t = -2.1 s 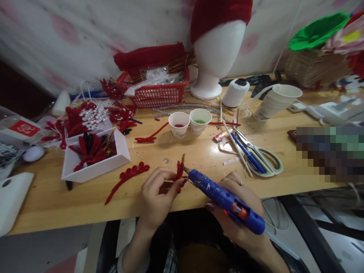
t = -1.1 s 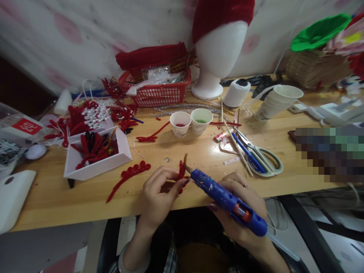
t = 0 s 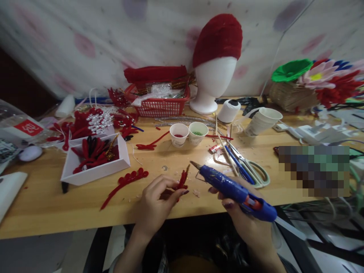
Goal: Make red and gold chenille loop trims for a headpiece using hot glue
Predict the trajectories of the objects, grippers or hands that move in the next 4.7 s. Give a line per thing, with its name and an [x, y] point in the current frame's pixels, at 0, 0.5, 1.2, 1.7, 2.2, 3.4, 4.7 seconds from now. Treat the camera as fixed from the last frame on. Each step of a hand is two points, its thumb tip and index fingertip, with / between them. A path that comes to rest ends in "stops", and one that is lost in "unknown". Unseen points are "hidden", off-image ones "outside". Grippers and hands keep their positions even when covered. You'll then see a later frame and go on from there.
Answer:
blue hot glue gun: [236, 193] [222, 211] [278, 166] [273, 167] stops
red and gold chenille loop trim: [182, 180] [181, 179] [171, 182] [175, 178] [174, 177] [178, 180] [181, 183]
left hand: [183, 188]/[181, 191] [179, 186]/[180, 192] [171, 181]/[173, 182] [172, 181]/[177, 183] [174, 179]/[179, 182] [178, 180]/[177, 169] [188, 189]/[193, 184]
right hand: [216, 194]/[215, 191] [211, 223]/[211, 212] [274, 170]/[281, 174] [196, 192]/[203, 181] [195, 187]/[201, 187] [198, 186]/[202, 190] [199, 189]/[203, 190]

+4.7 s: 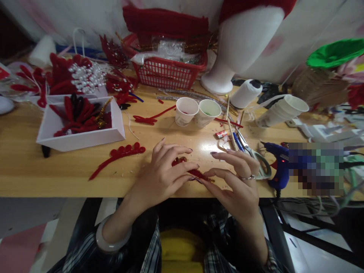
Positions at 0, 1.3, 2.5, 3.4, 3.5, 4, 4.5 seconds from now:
red and gold chenille loop trim: [182, 165] [183, 167] [189, 174] [181, 166] [178, 166] [182, 165] [186, 168]
left hand: [189, 172]/[196, 168] [193, 173]/[197, 175] [189, 174]/[200, 164] [186, 167]/[187, 167] [185, 164]/[186, 167] [180, 163]/[179, 160] [184, 160]/[185, 170]

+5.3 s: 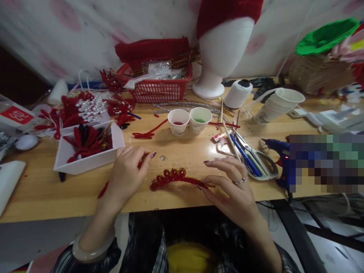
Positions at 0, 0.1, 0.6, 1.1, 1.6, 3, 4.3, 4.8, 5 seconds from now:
left hand: [151, 154]/[151, 160] [152, 154]/[151, 157] [147, 147]/[137, 171] [160, 156]/[155, 140] [147, 144]/[145, 151] [146, 177]/[147, 167] [157, 155]/[154, 146] [177, 177]/[180, 158] [180, 179]/[183, 168]

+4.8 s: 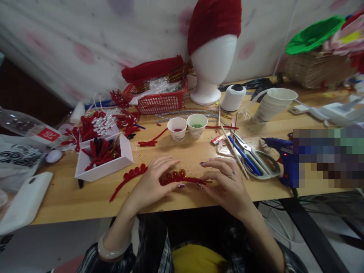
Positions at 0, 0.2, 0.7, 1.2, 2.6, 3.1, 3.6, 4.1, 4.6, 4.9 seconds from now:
red and gold chenille loop trim: [177, 177] [180, 178] [182, 181] [190, 184] [191, 191] [189, 191] [187, 189] [188, 189] [191, 190] [194, 192]
left hand: [179, 179]/[180, 162] [182, 182]/[184, 171] [182, 184]/[183, 174] [191, 184]/[193, 180] [195, 189]/[198, 189] [194, 189]/[197, 188] [192, 188]/[196, 188] [188, 187]/[194, 189] [191, 188]/[197, 190] [193, 190]/[199, 192]
right hand: [204, 179]/[203, 180] [204, 179]/[203, 181] [204, 180]/[205, 183] [202, 181]/[202, 183] [204, 185]/[204, 184] [203, 187]/[203, 183] [205, 190]/[204, 182] [205, 192]/[196, 186] [208, 186]/[202, 188] [208, 184]/[204, 185]

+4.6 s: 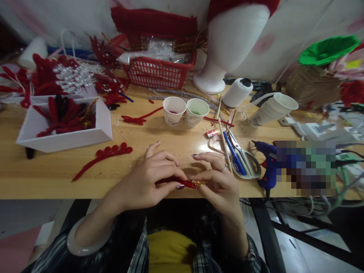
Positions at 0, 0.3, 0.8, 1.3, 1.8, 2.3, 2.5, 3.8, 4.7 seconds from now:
red and gold chenille loop trim: [177, 180] [180, 183] [151, 153] [167, 166] [152, 160] stops
left hand: [179, 179]/[185, 182] [180, 181]/[187, 185] [157, 154]/[167, 150] [173, 164]/[178, 163] [202, 170]/[204, 166] [210, 184]/[205, 189] [209, 184]/[207, 194] [217, 188]/[212, 192] [198, 170]/[192, 184]
right hand: [196, 179]/[191, 180] [197, 177]/[194, 178] [203, 170]/[197, 167] [215, 165]/[207, 177] [210, 168]/[206, 185] [208, 186]/[213, 205] [209, 188]/[215, 206] [214, 189]/[216, 208] [199, 184]/[199, 193]

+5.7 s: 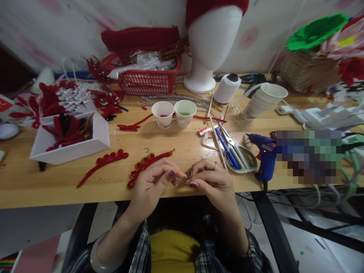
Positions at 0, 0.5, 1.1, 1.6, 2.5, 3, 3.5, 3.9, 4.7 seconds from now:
red and gold chenille loop trim: [146, 163] [146, 163] [146, 163] [146, 163] [144, 159] [151, 161] [154, 151] [157, 150] [170, 145]
left hand: [179, 173]/[184, 179] [189, 180]/[190, 182] [181, 176]/[176, 182] [134, 170]/[139, 183] [136, 169]/[132, 162] [140, 169]/[133, 156] [147, 158]/[149, 142] [152, 159]/[152, 143] [151, 165]/[151, 147]
right hand: [190, 180]/[186, 185] [190, 179]/[187, 184] [219, 155]/[202, 162] [210, 156]/[198, 154] [185, 166]/[188, 153] [182, 163]/[184, 154] [185, 152]/[186, 148] [183, 150]/[186, 146] [198, 141]/[199, 138]

